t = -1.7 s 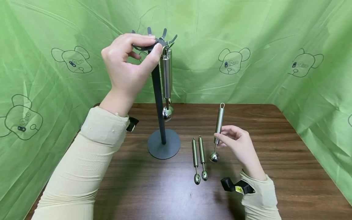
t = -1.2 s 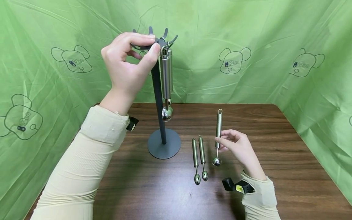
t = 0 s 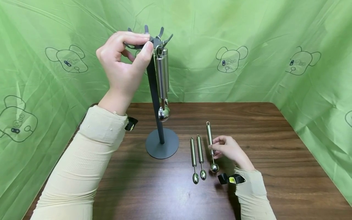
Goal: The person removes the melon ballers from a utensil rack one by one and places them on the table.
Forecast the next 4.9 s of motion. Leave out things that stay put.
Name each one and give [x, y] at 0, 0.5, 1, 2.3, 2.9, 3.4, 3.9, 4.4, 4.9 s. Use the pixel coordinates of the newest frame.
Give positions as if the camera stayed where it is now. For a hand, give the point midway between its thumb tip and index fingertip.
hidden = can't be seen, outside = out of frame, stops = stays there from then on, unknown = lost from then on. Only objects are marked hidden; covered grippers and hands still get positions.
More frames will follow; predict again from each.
medium round steel melon baller: [211, 145] [209, 148] [208, 152] [208, 154] stops
right hand: [210, 147] [209, 150] [207, 153] [207, 154] [212, 149] [214, 140] [209, 133] [200, 123] [186, 110]

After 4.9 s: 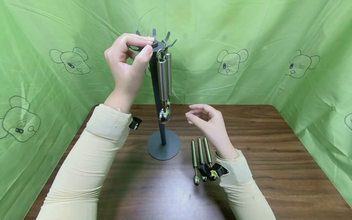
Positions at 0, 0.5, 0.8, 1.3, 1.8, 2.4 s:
large steel melon baller: [163, 86] [163, 86] [163, 86] [161, 87] [163, 88] [173, 88]
right hand: [188, 112] [172, 95] [167, 91] [160, 90] [161, 92] [172, 92]

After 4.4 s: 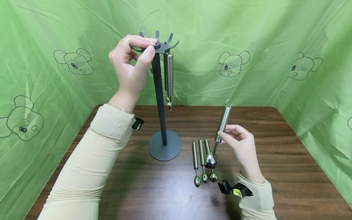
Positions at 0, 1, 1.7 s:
large steel melon baller: [221, 133] [223, 137] [223, 141]
left hand: [149, 47] [149, 47] [160, 44]
right hand: [221, 132] [223, 135] [225, 139]

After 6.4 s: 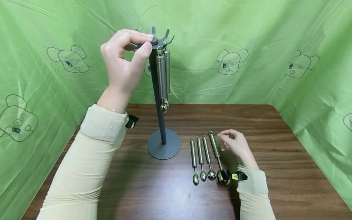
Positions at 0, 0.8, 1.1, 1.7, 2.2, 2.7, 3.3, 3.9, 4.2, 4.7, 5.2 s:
small oval steel melon baller: [162, 81] [162, 81] [162, 81] [162, 81] [160, 82] [162, 82] [174, 89] [193, 108] [202, 115] [212, 131] [224, 135]
right hand: [219, 136] [202, 125] [189, 116] [170, 92] [158, 83] [160, 83] [172, 90] [192, 106] [200, 114] [212, 129] [224, 132]

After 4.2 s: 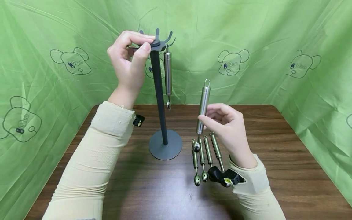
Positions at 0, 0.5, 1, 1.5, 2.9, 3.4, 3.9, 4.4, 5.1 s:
small oval steel melon baller: [202, 116] [213, 132] [225, 136] [233, 137] [229, 146] [227, 150] [226, 152] stops
right hand: [201, 115] [213, 130] [225, 133] [234, 132] [229, 143] [226, 146] [225, 148] [224, 150] [227, 144]

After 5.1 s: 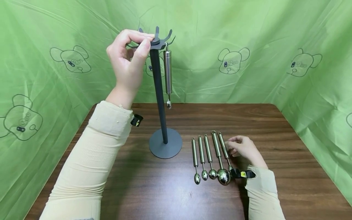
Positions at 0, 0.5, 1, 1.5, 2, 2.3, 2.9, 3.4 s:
small oval steel melon baller: [168, 76] [168, 76] [168, 76] [168, 76] [168, 76] [170, 77] [170, 80] [177, 76]
right hand: [227, 143] [223, 133] [212, 122] [196, 107] [180, 89] [172, 82] [169, 82] [176, 78]

